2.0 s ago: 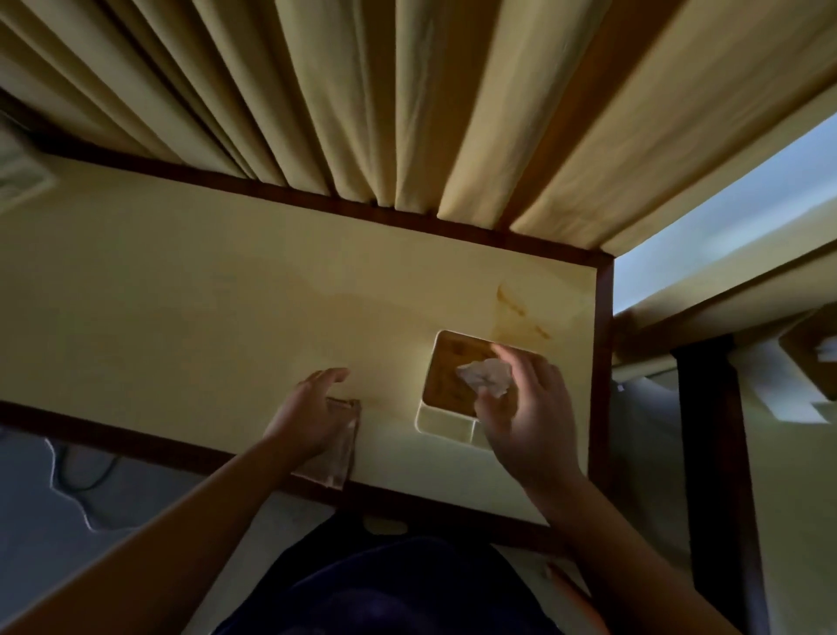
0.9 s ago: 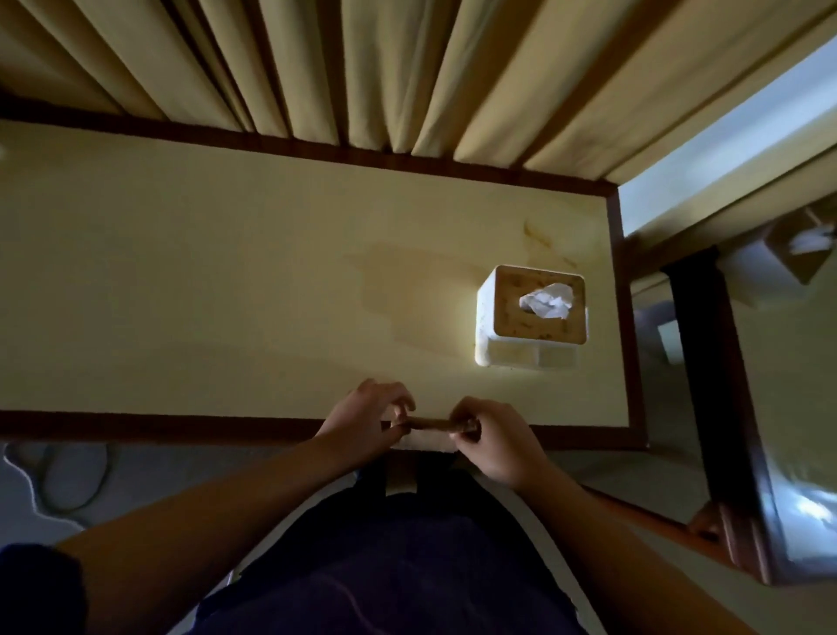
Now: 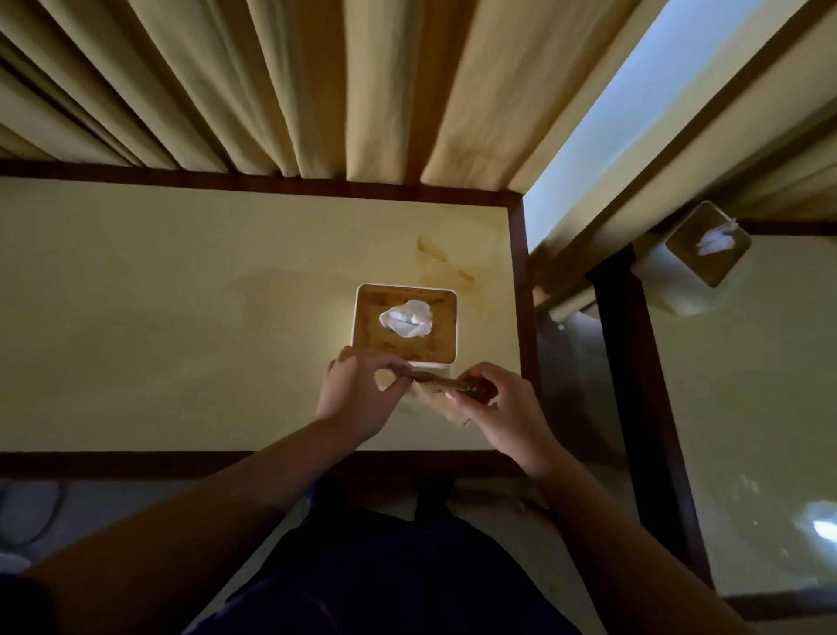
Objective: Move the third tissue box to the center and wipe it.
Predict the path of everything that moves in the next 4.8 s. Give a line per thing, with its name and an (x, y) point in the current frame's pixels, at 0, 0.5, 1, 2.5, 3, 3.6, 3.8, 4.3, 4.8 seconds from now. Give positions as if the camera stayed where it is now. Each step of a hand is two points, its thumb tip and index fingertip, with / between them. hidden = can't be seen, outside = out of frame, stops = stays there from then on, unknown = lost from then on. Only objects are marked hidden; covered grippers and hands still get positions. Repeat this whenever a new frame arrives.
small brown cloth: (442, 393) (454, 368) (441, 372) (436, 324) (438, 375) (442, 318) (442, 351) (442, 336) (439, 351)
left hand: (407, 380)/(410, 372) (432, 342)/(428, 339) (423, 331)/(421, 326) (408, 311)/(401, 282) stops
right hand: (449, 395)/(457, 387) (476, 337)/(473, 328) (450, 358)/(449, 350) (446, 291)/(443, 293) (450, 372)/(446, 363) (451, 299)/(446, 299) (446, 344)/(449, 339) (438, 306)/(442, 325) (442, 351)/(442, 344)

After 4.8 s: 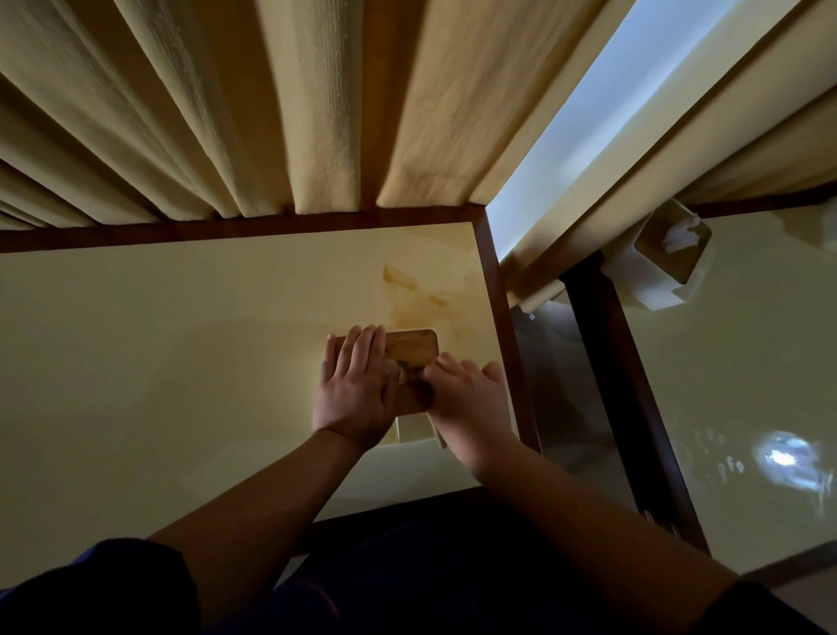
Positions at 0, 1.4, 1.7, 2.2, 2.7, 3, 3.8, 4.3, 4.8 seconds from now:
white tissue box with wooden lid: (388, 380) (390, 380) (390, 380) (389, 382) (392, 384) (394, 392) (385, 407) (391, 404) (394, 404)
small brown cloth: (426, 402) (425, 422) (420, 361) (427, 407) (428, 428) (445, 424) (448, 441) (442, 432) (425, 374)
left hand: (390, 364)/(374, 330) (392, 363)/(376, 328) (393, 366)/(377, 330) (392, 363)/(376, 330) (407, 375)/(379, 329) (411, 436)/(392, 328) (417, 383)/(361, 342) (402, 379)/(382, 344) (399, 378)/(382, 347)
right hand: (430, 400)/(428, 394) (424, 411)/(433, 409) (437, 335)/(429, 348) (429, 379)/(431, 395) (425, 405)/(423, 391) (463, 404)/(453, 393) (434, 423)/(442, 413) (439, 425)/(445, 424) (427, 354)/(426, 357)

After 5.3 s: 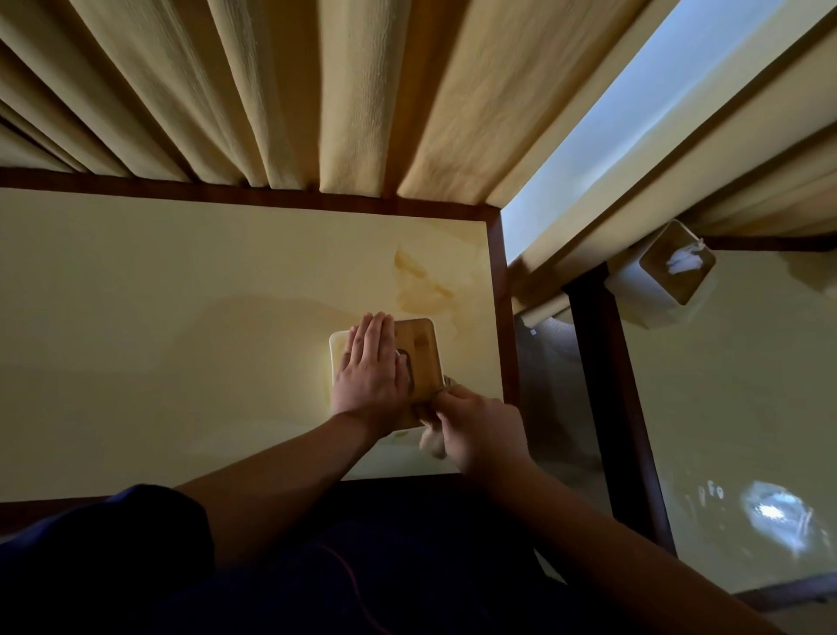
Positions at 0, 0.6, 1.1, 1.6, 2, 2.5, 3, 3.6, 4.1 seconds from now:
small brown cloth: (433, 428) (422, 348) (432, 432) (418, 337) (433, 404) (435, 413) (426, 368) (433, 394) (425, 363)
right hand: (430, 427)/(433, 419) (434, 329)/(424, 331) (431, 428)/(425, 418) (434, 327)/(421, 317) (431, 393)/(437, 401) (431, 372)/(442, 391) (445, 342)/(434, 353) (433, 364)/(440, 382) (436, 342)/(429, 350)

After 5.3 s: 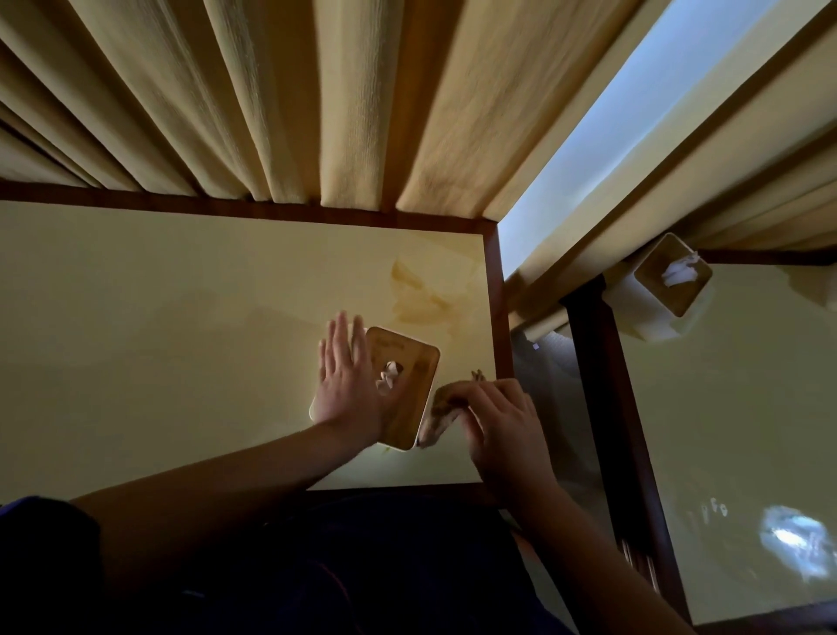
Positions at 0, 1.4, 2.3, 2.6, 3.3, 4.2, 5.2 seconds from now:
white tissue box with wooden lid: (382, 386) (397, 388) stops
small brown cloth: (443, 411) (430, 394) (437, 415) (428, 370) (440, 430) stops
left hand: (410, 365)/(354, 315) (401, 373)/(389, 351) (404, 374)/(392, 348) (400, 374)/(391, 350) (404, 374)/(394, 347) stops
right hand: (463, 417)/(449, 400) (437, 367)/(430, 377) (442, 403)/(445, 406) (445, 355)/(433, 356) (440, 423)/(447, 420) (436, 436)/(439, 432) (441, 430)/(439, 429)

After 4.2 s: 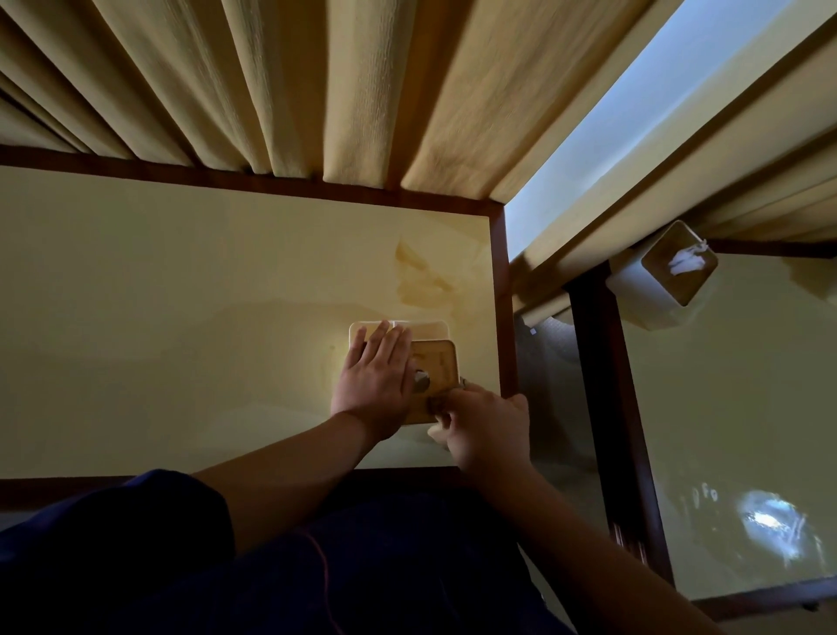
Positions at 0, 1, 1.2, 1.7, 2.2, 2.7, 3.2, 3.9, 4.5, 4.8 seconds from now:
small brown cloth: (441, 420) (443, 416) (446, 379) (445, 403) (454, 419) (440, 420) (440, 411) (421, 344) (434, 411) (412, 336)
left hand: (409, 359)/(401, 330) (411, 357)/(403, 327) (409, 357)/(402, 330) (411, 357)/(402, 329) (435, 430)/(414, 326) (387, 407)/(427, 310) (400, 353)/(385, 318) stops
right hand: (440, 419)/(443, 415) (445, 413)/(443, 412) (453, 359)/(447, 370) (445, 412)/(434, 404) (459, 407)/(462, 395) (450, 401)/(444, 390) (441, 429)/(432, 421) (420, 344)/(415, 338) (427, 386)/(443, 396) (424, 318)/(415, 324)

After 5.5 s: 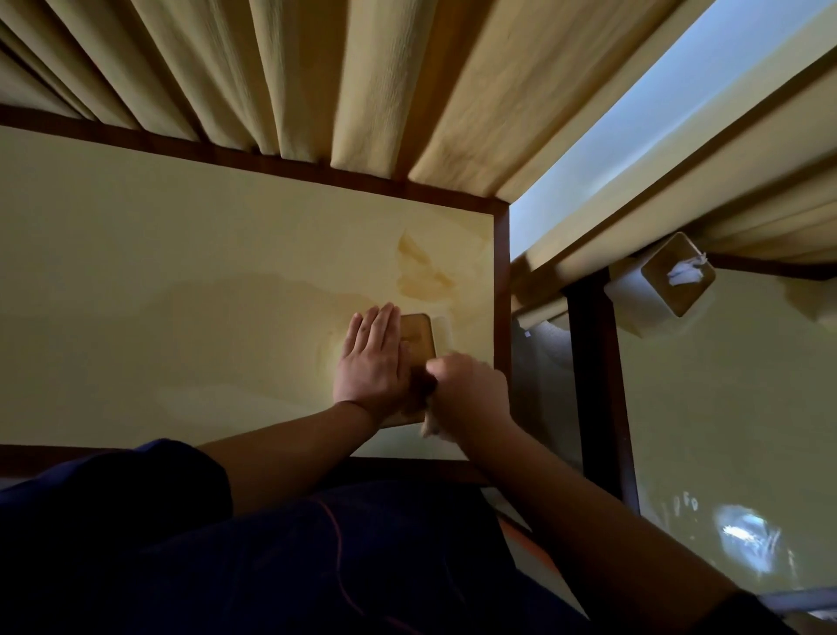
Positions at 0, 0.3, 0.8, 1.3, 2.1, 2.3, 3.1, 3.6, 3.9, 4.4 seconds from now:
small brown cloth: (428, 399) (414, 325) (436, 405) (420, 329) (428, 374) (423, 336) (448, 411) (525, 396) (487, 388) (464, 381)
left hand: (402, 340)/(389, 312) (400, 342)/(392, 313) (405, 342)/(394, 309) (404, 340)/(396, 311) (408, 341)/(400, 315) (408, 342)/(399, 313) (409, 344)/(402, 314) (416, 350)/(403, 312) (428, 361)/(403, 316) (422, 354)/(394, 312)
right hand: (418, 393)/(430, 395) (430, 319)/(418, 324) (427, 417)/(417, 410) (437, 310)/(428, 318) (436, 349)/(438, 366) (438, 324)/(429, 320) (417, 432)/(432, 416) (535, 391)/(523, 394) (487, 379)/(478, 373) (465, 390)/(450, 358)

